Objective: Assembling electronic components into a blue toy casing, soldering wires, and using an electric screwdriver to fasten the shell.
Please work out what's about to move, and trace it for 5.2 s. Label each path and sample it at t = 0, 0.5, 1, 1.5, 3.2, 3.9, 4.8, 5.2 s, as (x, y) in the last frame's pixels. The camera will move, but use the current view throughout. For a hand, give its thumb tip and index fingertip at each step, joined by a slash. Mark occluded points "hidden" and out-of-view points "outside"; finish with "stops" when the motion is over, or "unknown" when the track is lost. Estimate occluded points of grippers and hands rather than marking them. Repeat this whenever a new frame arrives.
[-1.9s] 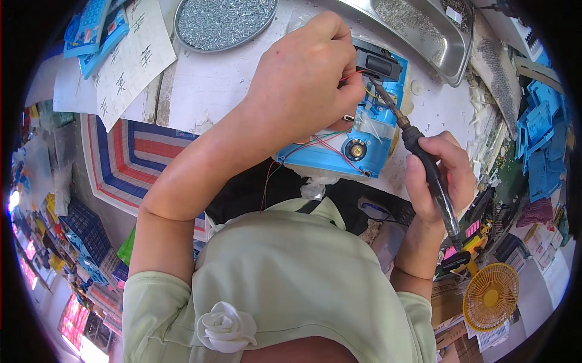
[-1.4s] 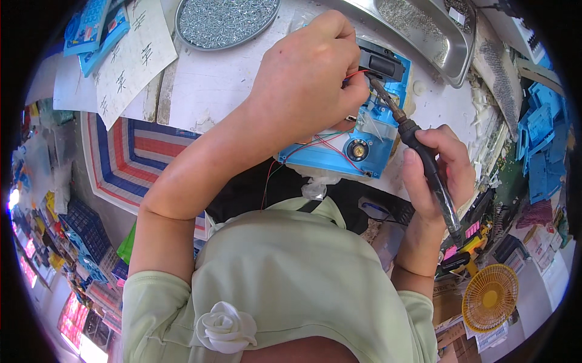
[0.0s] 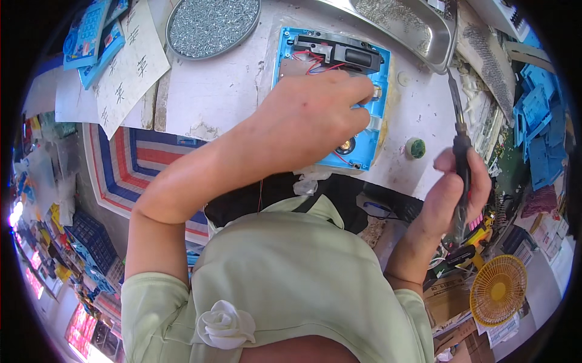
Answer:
soldering iron: (462, 150) (449, 172) (419, 176) (412, 168) (412, 169) (431, 176) (416, 173) (413, 171)
left hand: (348, 124)/(353, 117) (343, 121)/(347, 113) (336, 128)/(339, 123) (330, 129)/(338, 120) (334, 128)/(333, 122) (332, 129)/(336, 125) stops
right hand: (443, 179)/(468, 153) (446, 189)/(452, 168) (415, 178)/(411, 163) (409, 171)/(404, 156) (407, 173)/(403, 157) (436, 183)/(432, 163) (413, 178)/(409, 160) (405, 176)/(404, 161)

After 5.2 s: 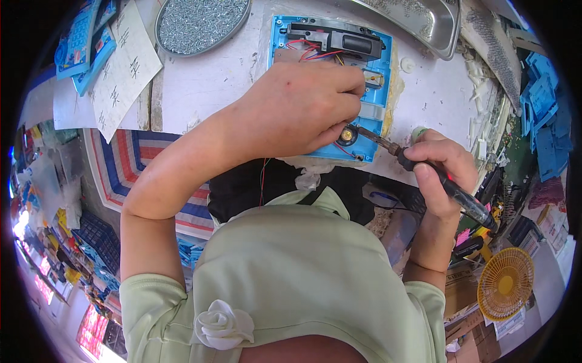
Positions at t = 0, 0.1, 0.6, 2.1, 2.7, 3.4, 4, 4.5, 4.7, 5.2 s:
soldering iron: (420, 165) (416, 168) (489, 214) (509, 213) stops
blue plastic back cover: hidden hidden hidden hidden hidden hidden hidden hidden (563, 155) (341, 34)
left hand: (337, 119)/(339, 114) (337, 119)/(338, 113) (330, 117)/(334, 110) (334, 100)/(360, 89) (344, 94)/(362, 75) (348, 80)/(357, 68) (355, 64)/(368, 33) (366, 60)/(383, 25) (368, 59)/(385, 15) (318, 20)/(318, 4)
right hand: (412, 169)/(410, 152) (410, 170)/(409, 153) (496, 221)/(498, 212) (372, 81)/(395, 87) (380, 82)/(394, 87) (379, 86)/(386, 77) (502, 74)/(506, 71) unknown

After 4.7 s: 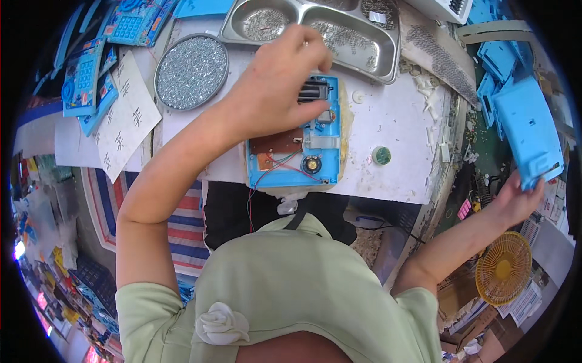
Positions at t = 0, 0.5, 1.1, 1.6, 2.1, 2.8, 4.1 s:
blue plastic back cover: (529, 130) (297, 85) (299, 125) (300, 127) (307, 125) (299, 127) (299, 127)
left hand: (321, 101)/(328, 63) (273, 85)/(277, 66) (277, 138)/(257, 87) (272, 140)/(251, 96) (236, 115)/(228, 89) (231, 88)/(223, 86) (179, 75)/(177, 73)
right hand: (541, 175)/(540, 161) (370, 103)/(378, 59) (336, 137)/(352, 102) (337, 146)/(336, 122) (344, 149)/(332, 130) (210, 47)/(218, 42) (197, 48)/(204, 44)

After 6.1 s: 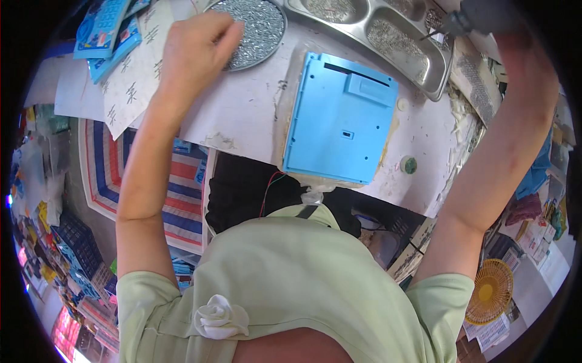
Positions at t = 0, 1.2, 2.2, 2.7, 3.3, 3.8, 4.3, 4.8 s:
gray electric screwdriver: hidden (476, 252) (470, 224) (493, 115) (458, 30) (382, 115) (76, 67) outside
left hand: (240, 28)/(232, 28) (344, 140)/(325, 138) (338, 159)/(333, 153) (338, 161)/(330, 156) (339, 161)/(332, 156) (323, 140)/(330, 131) (279, 69)/(273, 57) (245, 39)/(235, 46)

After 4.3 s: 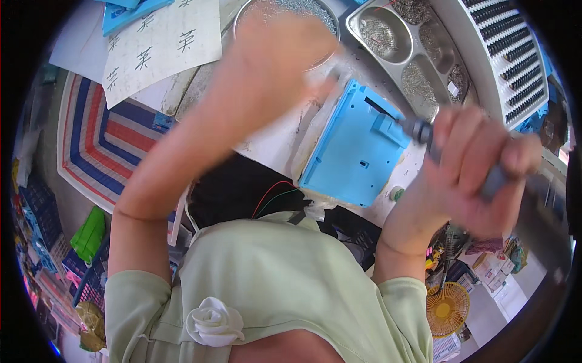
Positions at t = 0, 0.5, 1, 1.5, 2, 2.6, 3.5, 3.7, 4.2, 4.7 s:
gray electric screwdriver: (500, 186) (484, 114) (490, 144) (475, 143) (474, 212) (425, 220) (402, 272) (390, 274) (481, 231) (464, 246)
left hand: (319, 86)/(320, 73) (288, 40)/(275, 43) (287, 32)/(279, 33) (315, 96)/(310, 93) (327, 136)/(326, 130) (294, 144)/(286, 142) (269, 134)/(296, 108) (293, 124)/(318, 110) (354, 166)/(366, 159) (373, 143)/(389, 127)
right hand: (511, 190)/(505, 157) (440, 67)/(442, 63) (456, 108)/(453, 113) (427, 99)/(421, 103) (480, 243)/(465, 195) (337, 206)/(355, 186) (317, 261)/(338, 242) (312, 272)/(332, 239) (469, 206)/(471, 195) (453, 236)/(449, 221)

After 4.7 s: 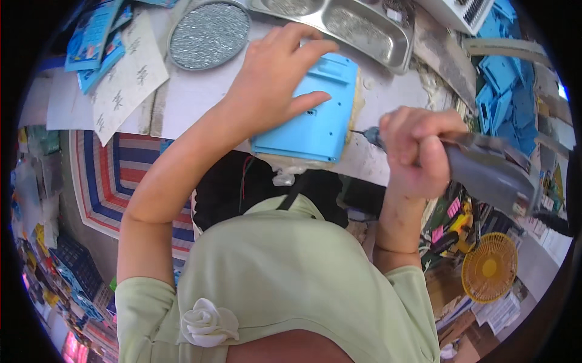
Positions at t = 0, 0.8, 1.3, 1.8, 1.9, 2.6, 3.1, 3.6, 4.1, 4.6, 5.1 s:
gray electric screwdriver: (468, 163) (512, 119) (492, 50) (480, 5) stops
left hand: (323, 91)/(329, 70) (128, 155)/(117, 157) unknown
right hand: (432, 141)/(423, 129) (501, 103)/(488, 71) (465, 55)/(488, 29) (431, 109)/(450, 80) (395, 79)/(354, 42) (342, 96)/(357, 82) (345, 184)/(346, 170) (315, 132)/(325, 91) (282, 176)/(287, 137) (270, 169)/(274, 151) (461, 0)/outside

